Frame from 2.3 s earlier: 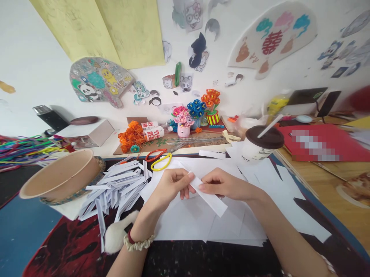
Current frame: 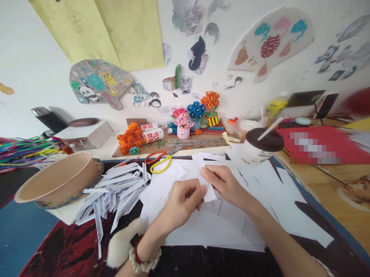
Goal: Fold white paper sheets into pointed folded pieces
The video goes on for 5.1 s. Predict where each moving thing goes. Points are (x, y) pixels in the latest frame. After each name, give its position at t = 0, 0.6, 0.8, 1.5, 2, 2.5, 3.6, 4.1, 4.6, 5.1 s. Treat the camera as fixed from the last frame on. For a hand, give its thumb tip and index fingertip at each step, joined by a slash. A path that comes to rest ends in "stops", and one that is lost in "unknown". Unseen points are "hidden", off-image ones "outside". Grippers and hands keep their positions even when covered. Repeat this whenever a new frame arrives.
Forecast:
folded white paper piece: (204, 178) (206, 172) (204, 173) (197, 185) (194, 188) (199, 190) (187, 175) (190, 172) (190, 174) (189, 176)
left hand: (209, 187)/(201, 206) (205, 185)/(199, 203) (195, 174)/(195, 190) (189, 171)/(185, 185) (182, 168)/(181, 181) (188, 170)/(189, 180) (172, 162)/(175, 171) (191, 171)/(188, 178) (169, 159)/(173, 168) (183, 167)/(182, 181)
right hand: (201, 170)/(218, 183) (204, 163)/(218, 178) (201, 165)/(212, 182) (193, 178)/(207, 192) (188, 184)/(198, 196) (187, 180)/(194, 189) (190, 184)/(191, 187) (191, 180)/(197, 187) (191, 183)/(199, 190) (190, 182)/(196, 195)

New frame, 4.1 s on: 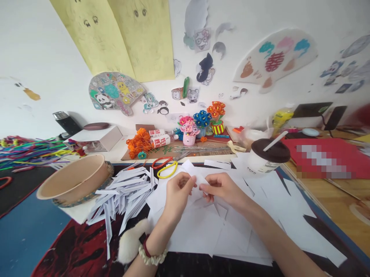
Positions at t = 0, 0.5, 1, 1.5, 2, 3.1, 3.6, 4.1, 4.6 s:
folded white paper piece: (197, 178) (198, 180) (196, 182) (198, 192) (201, 188) (202, 192) (198, 195) (203, 196) (207, 195)
left hand: (198, 177)/(195, 184) (178, 165)/(181, 173) (191, 173)/(190, 186) (188, 172)/(189, 183) (201, 180)/(195, 173) (194, 177)/(196, 180) (191, 178)/(191, 180) (193, 181)/(200, 177) (198, 183)/(203, 178)
right hand: (198, 186)/(203, 194) (199, 189)/(206, 196) (198, 188)/(203, 201) (198, 192)/(205, 204) (203, 184)/(211, 196) (200, 180)/(200, 188) (197, 183)/(205, 194) (201, 178)/(212, 191) (202, 178)/(216, 190)

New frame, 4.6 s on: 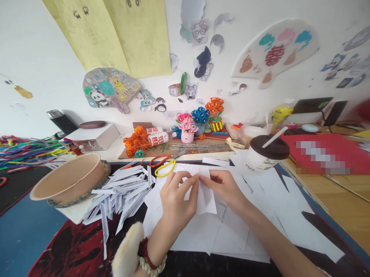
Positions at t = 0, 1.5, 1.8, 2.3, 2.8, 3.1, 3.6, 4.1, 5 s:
folded white paper piece: (205, 194) (208, 195) (207, 195) (209, 196) (209, 196) (210, 195) (214, 196) (214, 196) (206, 168)
left hand: (195, 182)/(200, 176) (196, 178)/(196, 183) (196, 177)/(195, 183) (197, 178)/(196, 182) (195, 176)/(195, 183) (195, 177)/(192, 191) (197, 179)/(191, 193) (194, 176)/(193, 181) (204, 182)/(200, 185)
right hand: (199, 177)/(214, 188) (196, 181)/(198, 189) (196, 182)/(196, 189) (197, 185)/(199, 191) (197, 188)/(203, 195) (198, 184)/(217, 191) (201, 184)/(207, 191) unknown

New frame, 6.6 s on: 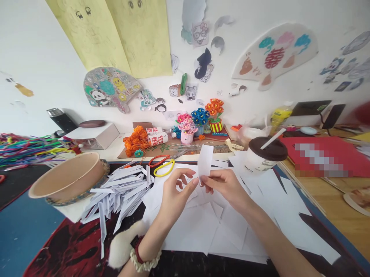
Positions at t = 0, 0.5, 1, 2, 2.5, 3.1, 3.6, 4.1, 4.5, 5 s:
left hand: (198, 179)/(194, 172) (203, 186)/(198, 179) (200, 180)/(195, 184) (199, 179)/(194, 187) (200, 180)/(196, 186) (198, 180)/(195, 187) (200, 180)/(195, 188) (198, 179)/(197, 189) (197, 178)/(196, 191) (200, 180)/(199, 192)
right hand: (200, 177)/(203, 188) (201, 177)/(205, 190) (199, 184)/(198, 187) (198, 185)/(197, 188) (198, 190)/(198, 191) (198, 194)/(197, 192) (198, 184)/(198, 189) (199, 185)/(198, 189) (199, 186)/(200, 191) (201, 181)/(203, 186)

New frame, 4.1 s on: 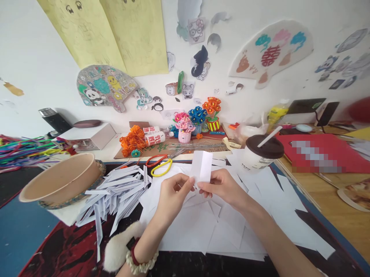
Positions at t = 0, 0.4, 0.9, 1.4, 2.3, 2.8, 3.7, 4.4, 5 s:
folded white paper piece: (201, 168) (202, 169) (205, 167) (210, 166) (197, 188) (197, 190) (203, 193) (198, 192) (197, 192)
left hand: (195, 178)/(194, 189) (194, 178)/(194, 191) (197, 179)/(196, 192) (199, 182)/(198, 193) (191, 179)/(191, 181) (189, 180)/(194, 176) (194, 180)/(195, 178) (192, 177)/(191, 184) (192, 176)/(190, 184)
right hand: (196, 185)/(195, 189) (196, 186)/(197, 190) (198, 181)/(200, 185) (199, 177)/(202, 182) (194, 185)/(195, 188) (195, 181)/(200, 189) (197, 179)/(218, 185) (192, 188)/(196, 194) (191, 182)/(206, 191)

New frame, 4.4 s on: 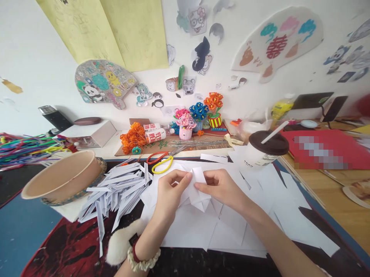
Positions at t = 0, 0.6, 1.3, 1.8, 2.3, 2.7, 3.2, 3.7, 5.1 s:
folded white paper piece: (199, 189) (199, 189) (203, 191) (202, 193) (203, 194) (203, 197) (205, 197) (206, 195) (194, 164)
left hand: (193, 174)/(192, 182) (193, 174)/(191, 181) (192, 173)/(192, 180) (194, 175)/(192, 181) (193, 174)/(193, 182) (194, 176)/(191, 183) (194, 176)/(191, 189) (194, 178)/(185, 195) (201, 179)/(197, 183)
right hand: (193, 186)/(197, 191) (192, 179)/(208, 188) (194, 182)/(204, 192) (194, 186)/(202, 192) (193, 185)/(203, 192) (192, 187)/(205, 195) (193, 188)/(203, 195) (195, 184)/(208, 191) (200, 172)/(202, 179)

